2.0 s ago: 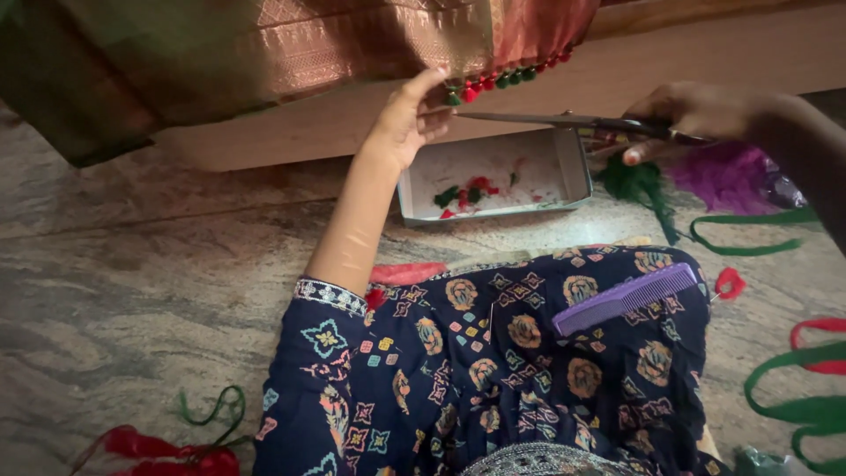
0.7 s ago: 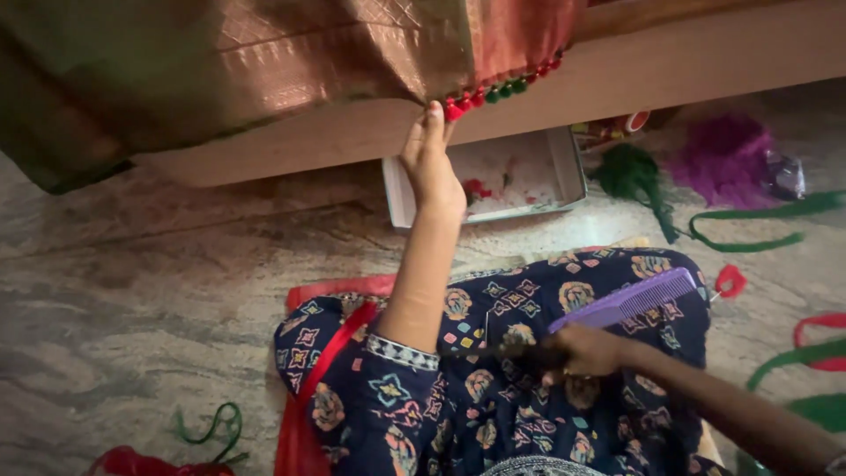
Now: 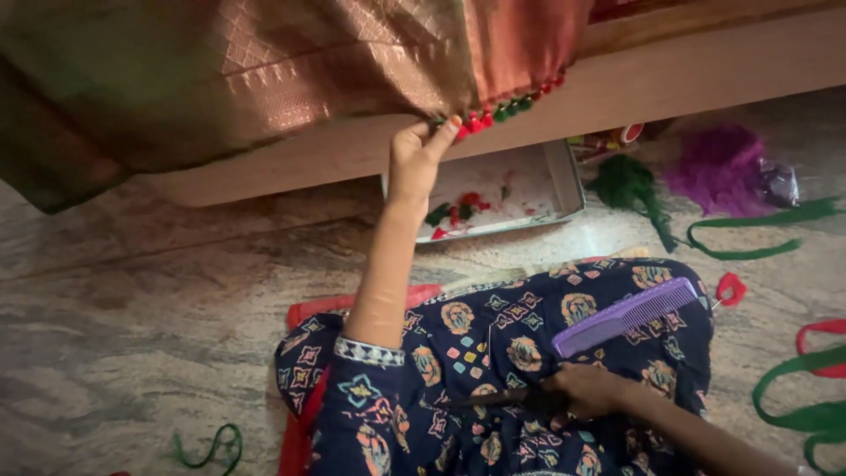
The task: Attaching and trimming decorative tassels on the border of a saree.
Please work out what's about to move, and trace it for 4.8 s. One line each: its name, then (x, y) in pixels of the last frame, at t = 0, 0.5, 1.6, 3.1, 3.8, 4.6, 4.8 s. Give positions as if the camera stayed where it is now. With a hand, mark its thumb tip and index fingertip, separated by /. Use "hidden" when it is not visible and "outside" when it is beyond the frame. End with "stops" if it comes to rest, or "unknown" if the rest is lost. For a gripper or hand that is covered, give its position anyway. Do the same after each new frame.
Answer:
large black-handled scissors: (516, 398) (514, 399) (550, 426) stops
saree border with red and green tassels: (456, 122) (448, 122) (450, 122) (457, 137) (458, 125) (463, 139) (463, 142)
left hand: (454, 121)/(462, 127) (419, 131)/(434, 123) (427, 114)/(444, 120) (450, 143)/(453, 144) (436, 162)/(430, 162) (446, 150)/(455, 143) (448, 150)/(457, 146)
right hand: (557, 428)/(553, 403) (555, 426)/(551, 398) (553, 387)/(562, 380) (476, 145)/(472, 136) (447, 133)/(435, 147) (455, 159)/(447, 165) (460, 163)/(451, 168)

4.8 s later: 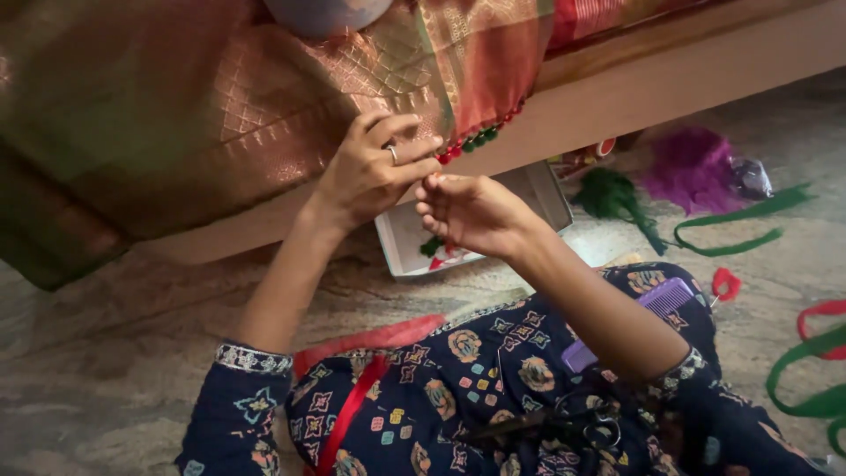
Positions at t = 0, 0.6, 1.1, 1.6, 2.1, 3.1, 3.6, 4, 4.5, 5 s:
large black-handled scissors: (542, 419) (542, 419) (540, 424) (541, 253) (501, 180) (497, 178) (518, 180) (530, 179) stops
saree border with red and green tassels: (439, 159) (448, 150) (432, 132) (422, 129) (406, 120) stops
left hand: (426, 167)/(434, 163) (440, 159)/(451, 151) (420, 130)/(434, 120) (416, 123)/(423, 116) (404, 116)/(413, 111) (398, 117)/(406, 111) stops
right hand: (438, 178)/(430, 183) (562, 406)/(574, 394) (594, 434)/(582, 410) (544, 282)/(560, 272) (521, 238)/(562, 219) (516, 227)/(553, 214) (519, 231)/(561, 210) (522, 228)/(558, 210) (526, 233)/(571, 211) (525, 227)/(566, 209)

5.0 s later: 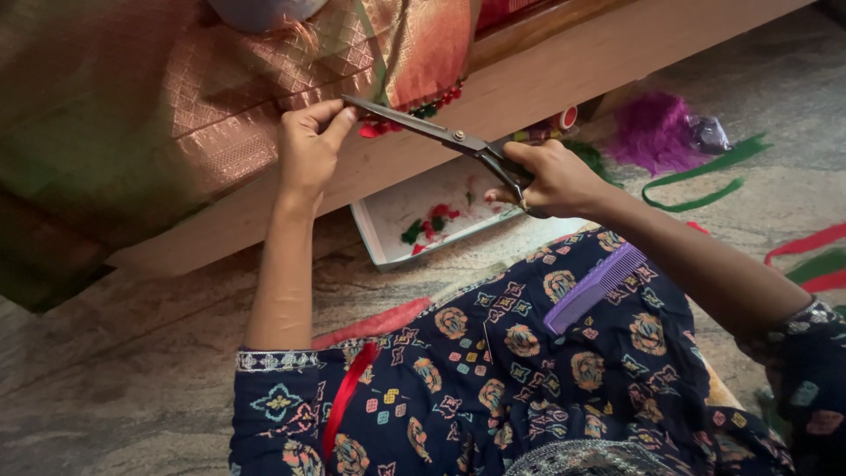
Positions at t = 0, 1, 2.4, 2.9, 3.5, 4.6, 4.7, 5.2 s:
large black-handled scissors: (465, 141) (472, 141) (522, 145) (513, 149) (494, 139) stops
saree border with red and green tassels: (357, 114) (358, 116) (381, 143) stops
left hand: (352, 111)/(359, 101) (353, 116)/(361, 106) (373, 134)/(377, 138) (378, 147)/(376, 144) (378, 150)/(378, 149) stops
right hand: (487, 201)/(526, 179) (496, 201)/(527, 175) (561, 181)/(565, 167) (553, 181)/(551, 170) (526, 163)/(536, 143) (528, 165)/(544, 151) stops

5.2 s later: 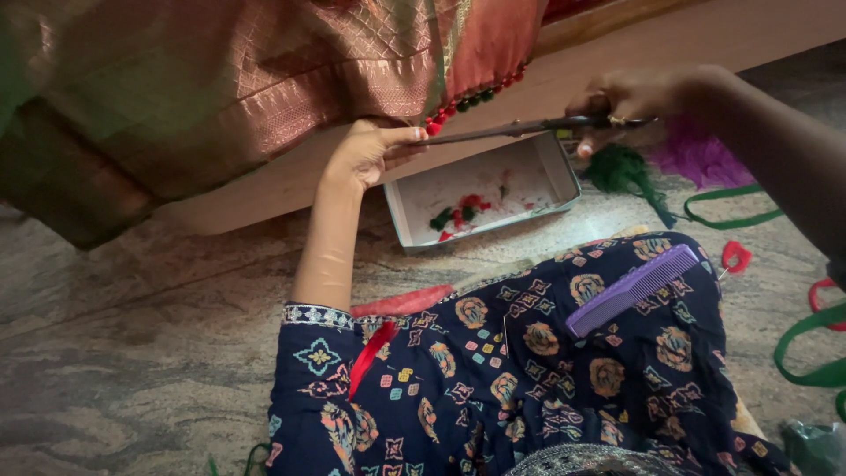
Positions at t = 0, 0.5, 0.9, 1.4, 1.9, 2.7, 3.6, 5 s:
large black-handled scissors: (539, 126) (543, 127) (542, 126) (573, 144) (552, 197) (537, 372) (527, 396) (533, 394)
left hand: (419, 132)/(419, 131) (421, 128)/(418, 127) (423, 129)/(420, 126) (414, 114)/(406, 117) (418, 125)/(424, 128) (413, 132)/(418, 126) (410, 135)/(414, 133) (385, 132)/(441, 113)
right hand: (578, 158)/(592, 146) (582, 158)/(588, 145) (575, 158)/(602, 146) (586, 175)/(599, 156) (584, 220)/(590, 207) (569, 389)/(576, 370) (572, 414)/(573, 390) (572, 412)/(578, 394)

